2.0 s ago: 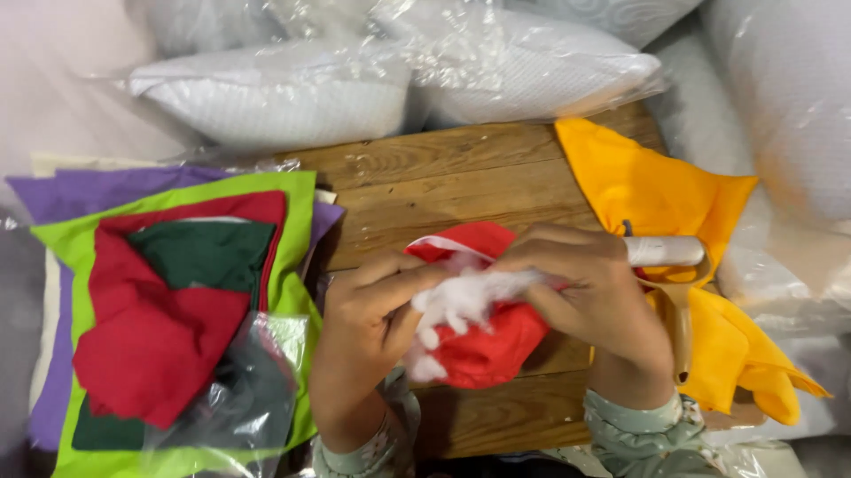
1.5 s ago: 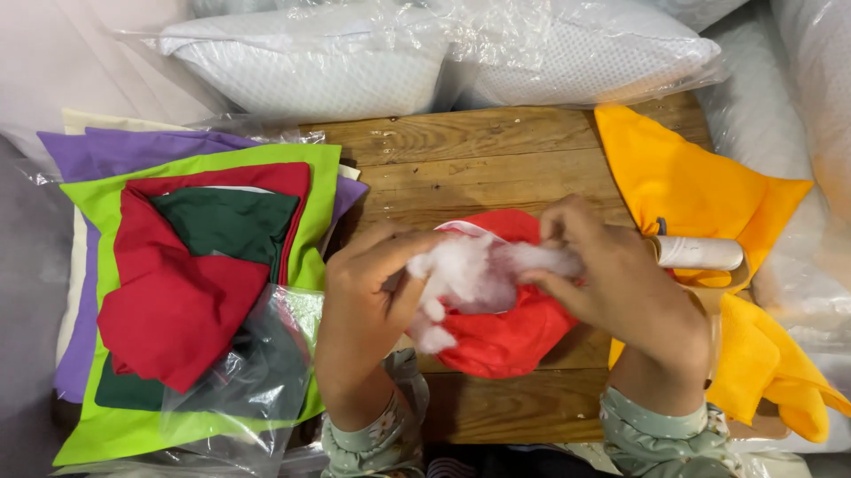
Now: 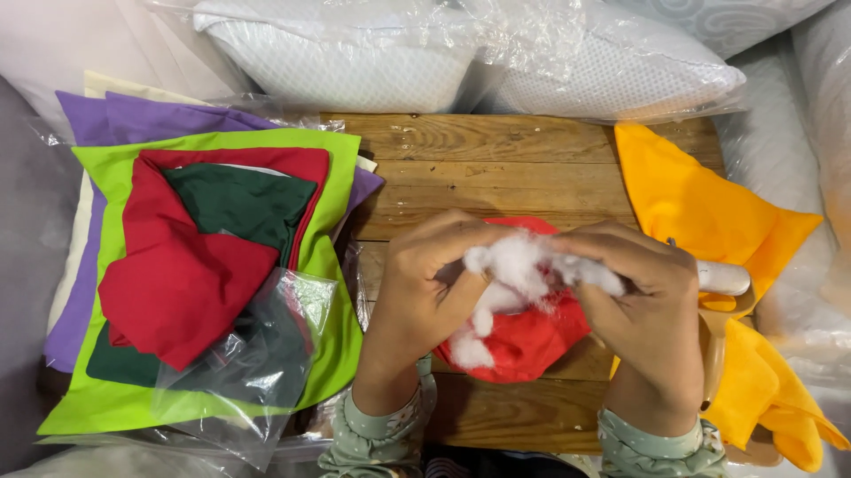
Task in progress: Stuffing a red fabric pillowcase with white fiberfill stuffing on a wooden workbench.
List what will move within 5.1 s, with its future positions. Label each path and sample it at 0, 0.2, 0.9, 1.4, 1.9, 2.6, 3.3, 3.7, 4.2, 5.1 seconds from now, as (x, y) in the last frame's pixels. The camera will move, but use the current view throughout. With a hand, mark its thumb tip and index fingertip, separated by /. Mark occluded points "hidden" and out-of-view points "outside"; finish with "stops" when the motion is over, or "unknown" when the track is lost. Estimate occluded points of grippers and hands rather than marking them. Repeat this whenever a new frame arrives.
red zippered pillowcase: (516, 319) (516, 319) (499, 309) (514, 298) (503, 306) (502, 309) (518, 321) (518, 321) (518, 321) (515, 298)
small white fiberfill clump: (513, 270) (517, 245) (489, 280) (501, 266) (471, 315) (473, 314) (414, 351) (542, 310) (544, 309) (511, 280)
left hand: (488, 257)/(516, 239) (467, 229)/(487, 232) (462, 271)/(423, 253) (460, 264)/(444, 263) (442, 278)/(428, 276) (440, 277)/(429, 278) (456, 272)/(426, 243) (538, 257)/(543, 238) (498, 279)/(513, 277) (441, 276)/(449, 291)
right hand: (587, 276)/(550, 248) (611, 251)/(593, 215) (497, 279)/(496, 254) (462, 331)/(479, 335) (501, 351)/(468, 310) (499, 343)/(455, 280) (541, 301)/(519, 263) (531, 300)/(546, 239) (548, 268)/(540, 276) (556, 302)/(569, 311)

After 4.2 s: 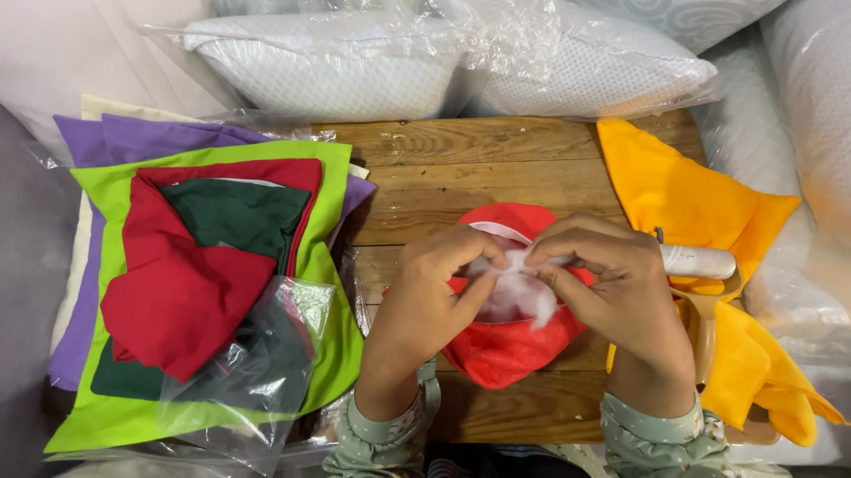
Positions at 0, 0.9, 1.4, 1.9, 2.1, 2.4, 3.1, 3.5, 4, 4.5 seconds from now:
red zippered pillowcase: (508, 308) (504, 291) (495, 294) (493, 303) (513, 306) (520, 299) (508, 295) (502, 296) (524, 346) (511, 344)
small white fiberfill clump: (516, 281) (493, 265) (503, 280) (507, 308) (553, 329) (526, 279) (533, 394) (533, 394) (533, 394) (497, 403)
left hand: (487, 272)/(501, 269) (434, 273)/(443, 288) (499, 281)/(530, 265) (497, 315)/(509, 293) (534, 307)/(562, 307) (528, 299)/(551, 301) (466, 332)/(468, 342) (445, 354)/(461, 327) (420, 321)/(445, 312) (452, 344)/(436, 301)
right hand: (534, 258)/(527, 266) (546, 293)/(559, 300) (541, 293)/(522, 300) (579, 326)/(575, 303) (596, 310)/(601, 299) (620, 288)/(643, 255) (570, 346)/(553, 286) (566, 339)/(570, 268) (614, 318)/(599, 276) (538, 371)/(518, 368)

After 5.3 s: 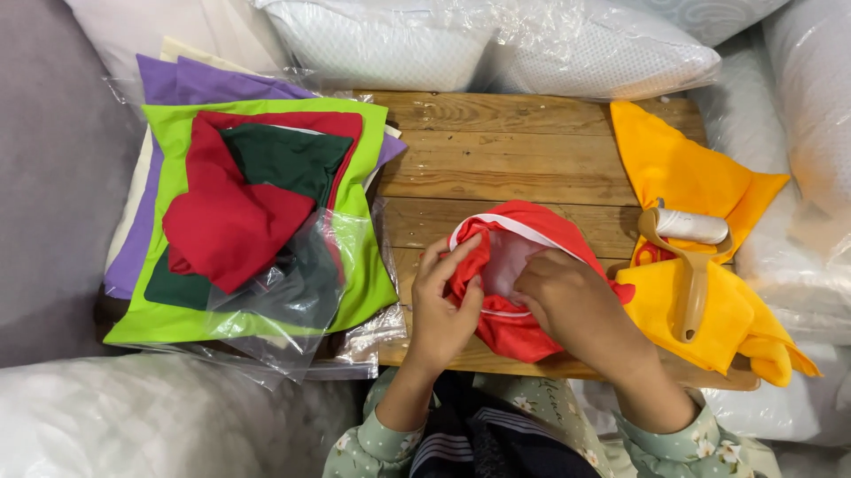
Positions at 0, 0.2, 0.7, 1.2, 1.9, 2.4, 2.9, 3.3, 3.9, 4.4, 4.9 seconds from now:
red zippered pillowcase: (521, 279) (514, 274) (511, 274) (494, 307) (494, 307) (494, 307) (494, 307) (494, 307) (494, 307) (510, 277) (508, 188)
large white fiberfill clump: hidden hidden hidden hidden hidden outside outside (398, 312) (510, 217) (487, 239) (479, 177)
left hand: (474, 281)/(477, 233) (483, 281)/(478, 229) (470, 283)/(472, 253) (334, 430)/(331, 415) outside outside outside outside/(113, 357) (513, 243)/(502, 213) (481, 254)/(484, 222) (467, 206)/(469, 169)
right hand: (520, 297)/(517, 296) (510, 297)/(504, 291) (547, 297)/(534, 286) (367, 379)/(362, 376) outside (86, 457)/outside outside/(139, 466) (466, 354)/(452, 283) (550, 230)/(542, 222) (551, 269)/(516, 202) (526, 126)/(523, 130)

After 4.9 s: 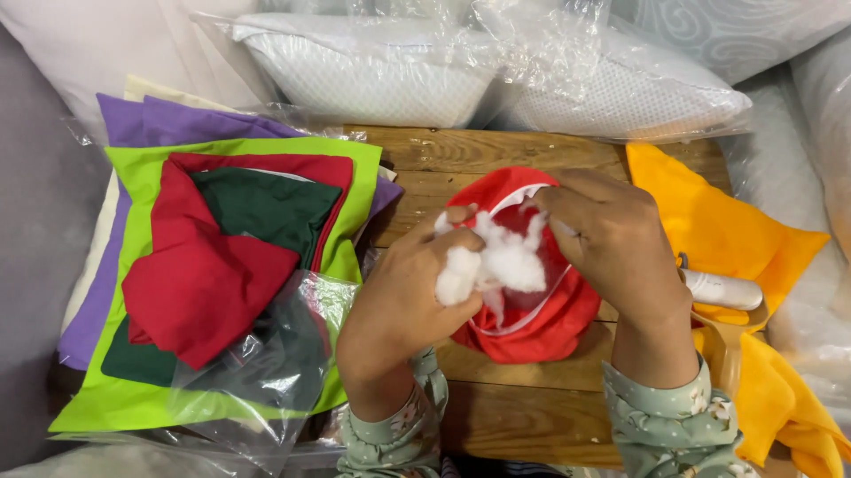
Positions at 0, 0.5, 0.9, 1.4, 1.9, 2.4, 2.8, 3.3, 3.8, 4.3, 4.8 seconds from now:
red zippered pillowcase: (525, 272) (526, 231) (517, 250) (529, 235) (529, 235) (515, 245) stops
large white fiberfill clump: (492, 263) (522, 235) (456, 212) (493, 229) (472, 215) (422, 207) (462, 214) (493, 214) (504, 204) (550, 226) (450, 256)
left hand: (477, 297)/(480, 253) (517, 249)/(506, 218) (451, 220)/(435, 192) (513, 245)/(495, 215) (450, 216)/(459, 194) (415, 206)/(409, 190) (444, 215)/(449, 191) (479, 220)/(480, 188) (434, 210)/(441, 180) (454, 256)/(445, 258) (437, 265)/(460, 226)
right hand: (548, 203)/(544, 207) (565, 228)/(553, 218) (559, 244)/(571, 243) (520, 257)/(521, 198) (588, 200)/(578, 209) (501, 242)/(488, 238) (510, 243)/(515, 239) (538, 247)/(570, 165) (613, 196)/(591, 184) (616, 207)/(599, 199) (482, 264)/(478, 256)

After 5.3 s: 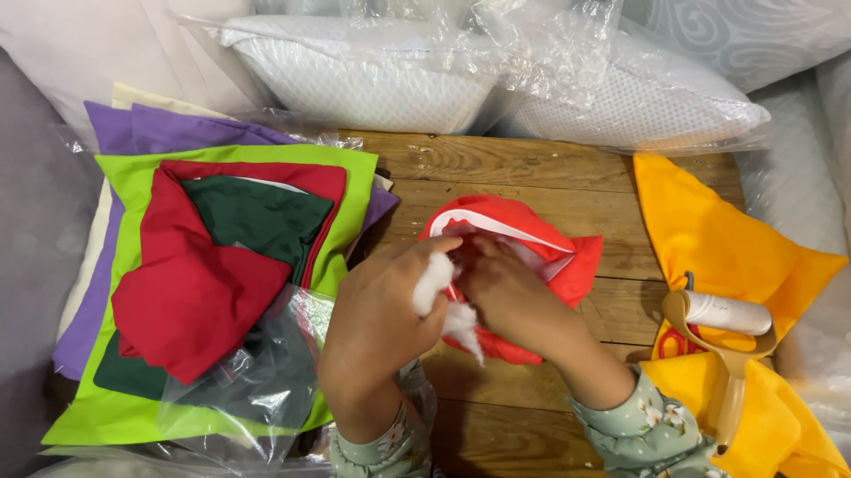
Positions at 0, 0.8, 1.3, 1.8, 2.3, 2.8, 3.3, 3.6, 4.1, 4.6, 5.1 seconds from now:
red zippered pillowcase: (508, 272) (501, 282) (501, 282) (501, 282) (498, 281) (502, 296) (502, 296) (502, 296) (502, 296) (506, 279) (490, 289)
large white fiberfill clump: (441, 295) (441, 298) (468, 277) (398, 262) (399, 264) (475, 277) (487, 268) (487, 274) (468, 281) (458, 280) (438, 266)
left hand: (436, 298)/(456, 243) (442, 292)/(465, 248) (514, 292)/(499, 264) (402, 253)/(398, 246) (446, 257)/(423, 229) (534, 329)/(488, 220) (510, 287)/(504, 247) (491, 277)/(490, 267) (418, 308)/(460, 279) (446, 309)/(465, 241) (457, 285)/(453, 233)
right hand: (462, 294)/(448, 283) (518, 291)/(522, 249) (532, 274)/(521, 281) (611, 261)/(601, 261) (494, 304)/(491, 304) (538, 278)/(505, 265) (528, 317)/(514, 286) (540, 317)/(553, 234) (513, 277)/(541, 300) (478, 281)/(462, 267) (559, 257)/(560, 237)

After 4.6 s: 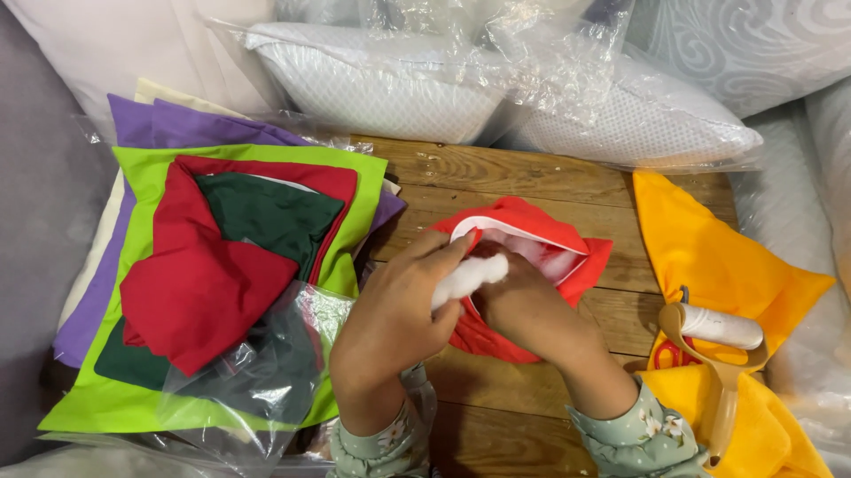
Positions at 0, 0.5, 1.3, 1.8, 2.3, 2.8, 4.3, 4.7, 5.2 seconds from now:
red zippered pillowcase: (516, 276) (505, 279) (503, 281) (503, 281) (495, 275) (493, 276) (492, 272) (480, 275) (482, 264)
large white fiberfill clump: (468, 278) (452, 261) (556, 292) (640, 254) (535, 283) (510, 287) (532, 287) (501, 269) (485, 260)
left hand: (456, 304)/(476, 241) (469, 280)/(468, 230) (496, 286)/(519, 278) (448, 277)/(464, 265) (487, 297)/(494, 292) (482, 289)/(493, 278) (542, 295)/(516, 282) (471, 273)/(469, 268) (476, 297)/(463, 296)
right hand: (485, 282)/(470, 268) (567, 257)/(570, 238) (561, 284)/(550, 276) (711, 232)/(706, 223) (554, 291)/(580, 294) (539, 274)/(533, 275) (551, 284)/(527, 282) (540, 267)/(521, 252) (488, 286)/(480, 282)

